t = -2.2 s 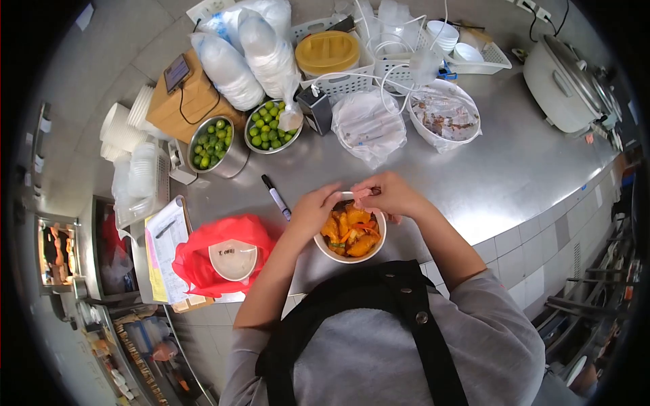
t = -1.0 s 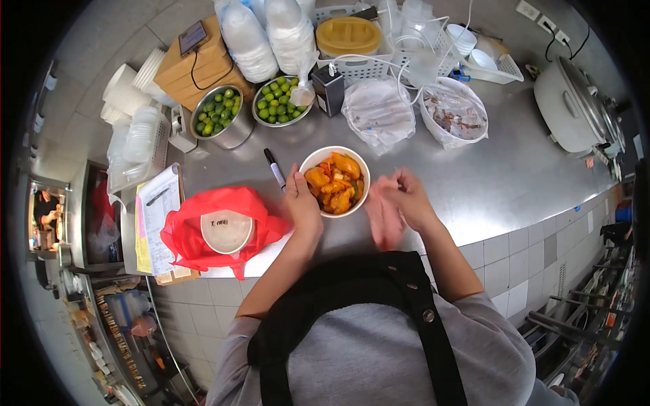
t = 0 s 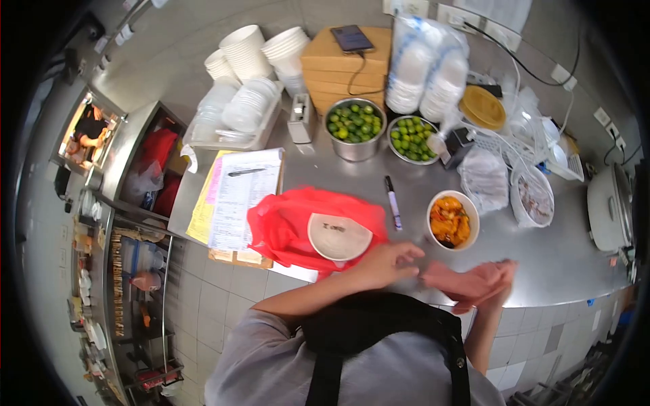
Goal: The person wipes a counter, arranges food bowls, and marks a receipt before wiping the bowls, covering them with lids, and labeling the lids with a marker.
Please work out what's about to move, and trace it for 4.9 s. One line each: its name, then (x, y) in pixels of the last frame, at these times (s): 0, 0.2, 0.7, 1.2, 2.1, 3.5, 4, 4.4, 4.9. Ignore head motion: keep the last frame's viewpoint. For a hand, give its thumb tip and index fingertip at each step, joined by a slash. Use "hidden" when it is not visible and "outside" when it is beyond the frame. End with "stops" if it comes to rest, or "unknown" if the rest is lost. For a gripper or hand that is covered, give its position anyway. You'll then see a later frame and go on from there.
pink cloth: (469, 282) (481, 274) (479, 269) (487, 275) stops
translucent plastic lid: hidden hidden hidden (315, 122) (445, 216) (215, 111) (304, 111) (427, 183) (484, 223)
translucent plastic lid: hidden hidden hidden hidden hidden (208, 216) (191, 129) hidden hidden
left hand: (412, 268)/(416, 252) (301, 151)/(304, 151) (237, 130)/(233, 126) (284, 147)/(282, 141) (426, 247)/(418, 242) (206, 240)/(197, 241) (204, 137)/(200, 141) (390, 191)/(396, 194) (438, 255)/(438, 254)
right hand: (512, 261)/(499, 267) (512, 270)/(510, 271) (494, 279)/(502, 275) (407, 235)/(415, 216) (420, 261)/(439, 251) (236, 111)/(235, 100) (328, 129)/(335, 113) (433, 228)/(428, 210) (452, 277)/(453, 267)

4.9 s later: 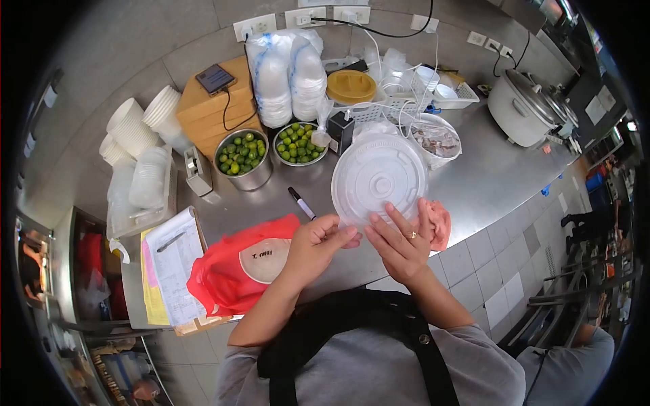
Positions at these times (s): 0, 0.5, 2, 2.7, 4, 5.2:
translucent plastic lid: (379, 181) (366, 182) (345, 191) (373, 145) (366, 194) (365, 193)
left hand: (351, 228)/(352, 228) (356, 236)/(356, 233) (357, 237)/(351, 234) (249, 230)/(245, 230) (366, 191)/(351, 169) (276, 179)/(279, 176)
right hand: (376, 240)/(371, 232) (374, 238)/(369, 231) (366, 241)/(366, 230) (417, 162)/(414, 163) (377, 193)/(386, 172) (323, 162)/(317, 157)

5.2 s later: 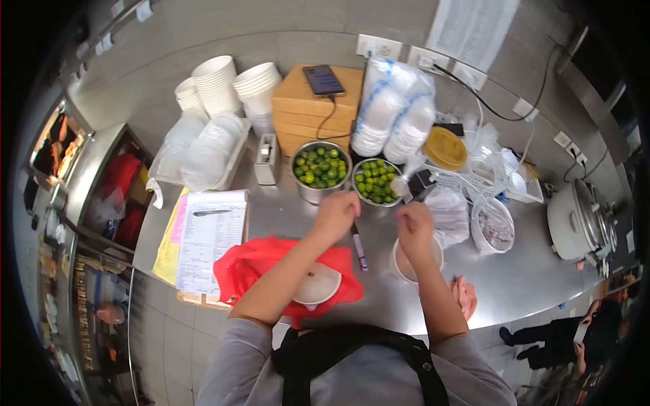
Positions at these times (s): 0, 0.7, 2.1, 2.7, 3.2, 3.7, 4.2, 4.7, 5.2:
white paper bowl of orange food: (414, 260) (414, 260) (414, 260) (414, 260) (416, 255) (425, 259) (413, 279) (412, 282) (412, 285)
translucent plastic lid: (416, 258) (416, 258) (416, 258) (416, 258) (416, 254) (425, 258) (416, 277) (414, 279) (412, 285)
marker pen: (359, 247) (359, 247) (359, 247) (359, 247) (359, 247) (359, 247) (359, 247) (359, 225) (430, 304)
left hand: (351, 212)/(356, 211) (259, 173)/(264, 171) (264, 175)/(264, 177) (393, 201)/(386, 192) (389, 239)/(385, 227) (410, 241)/(407, 240) (399, 290)/(385, 273) (389, 298)/(378, 281) (405, 324)/(399, 312)
right hand: (402, 217)/(399, 211) (260, 159)/(269, 152) (318, 267)/(324, 255) (445, 288)/(448, 284) (427, 275)/(435, 269) (442, 272)/(436, 268) (435, 258)/(433, 256) (365, 240)/(370, 226) (422, 301)/(426, 300)

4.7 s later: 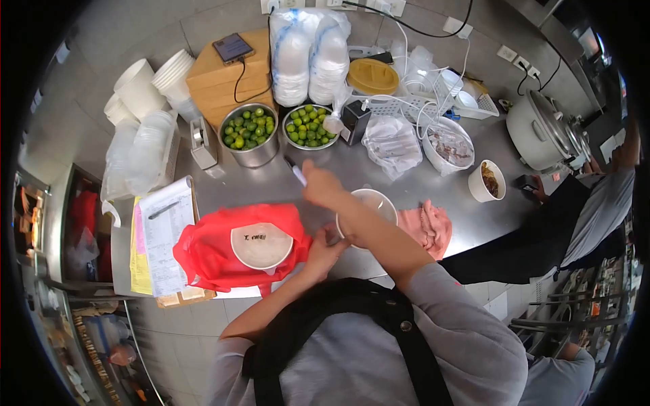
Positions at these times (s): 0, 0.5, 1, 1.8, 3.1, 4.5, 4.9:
marker pen: (298, 173) (388, 232) (395, 216) (382, 229) (390, 221) (398, 217) (400, 216)
left hand: (349, 239)/(335, 225) (370, 261)/(362, 250) (351, 243)/(339, 247) (352, 239)/(343, 237) stops
right hand: (308, 186)/(310, 171) (376, 230)/(381, 228) (392, 202)/(380, 215) (362, 233)/(363, 229) (368, 222)/(369, 221) (374, 217)/(374, 218) (376, 214)/(378, 215)

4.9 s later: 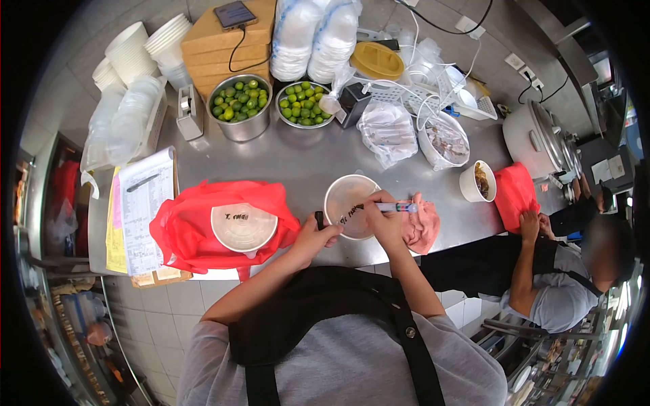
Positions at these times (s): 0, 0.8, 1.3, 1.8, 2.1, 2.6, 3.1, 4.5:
pink cloth: (421, 224) (421, 224) (421, 224) (421, 224) (421, 224) (443, 224) (455, 212) (443, 224)
white paper bowl of brown food: (478, 182) (478, 182) (478, 182) (478, 187) (447, 191) (420, 206) (426, 225) (416, 198)
marker pen: (392, 207) (368, 217) (334, 137) (322, 148) (313, 155) stops
left hand: (341, 227)/(330, 223) (356, 239)/(342, 233) (335, 166)/(328, 152) (338, 170)/(331, 145) (442, 219)/(425, 183) (418, 205)/(408, 192) (437, 207)/(429, 209) (146, 133)/(125, 126)
right hand: (368, 202)/(369, 204) (384, 202)/(382, 202) (485, 194)/(478, 191) (480, 205)/(478, 205) (462, 220)/(455, 213) (451, 225)/(450, 226) (455, 209)/(462, 208) (453, 212)/(453, 210)

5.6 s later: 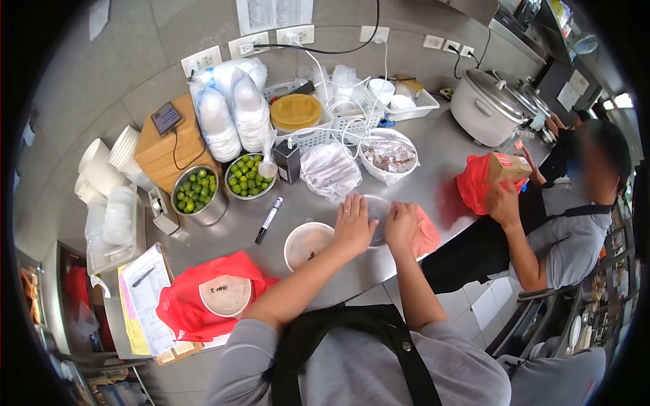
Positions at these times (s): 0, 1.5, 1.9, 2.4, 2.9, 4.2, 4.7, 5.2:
small translucent plastic lid: (375, 220) (371, 219) (371, 219) (371, 219) (371, 219) (374, 219) (384, 240) (379, 242)
white paper bowl of brown food: (375, 222) (375, 222) (375, 222) (375, 222) (375, 222) (373, 220) (377, 243) (380, 242)
left hand: (375, 221)/(361, 197) (163, 237)/(164, 234) (164, 229)/(167, 226) (163, 221)/(167, 224) (195, 172)/(187, 165) (359, 197)/(351, 210) (382, 260)/(355, 246) (357, 292)/(350, 272)
right hand: (395, 208)/(395, 206) (160, 233)/(156, 218) (152, 216)/(155, 204) (183, 311)/(165, 291) (279, 253)/(277, 241) (405, 217)/(395, 214) (390, 211)/(390, 217) (384, 215)/(383, 214)

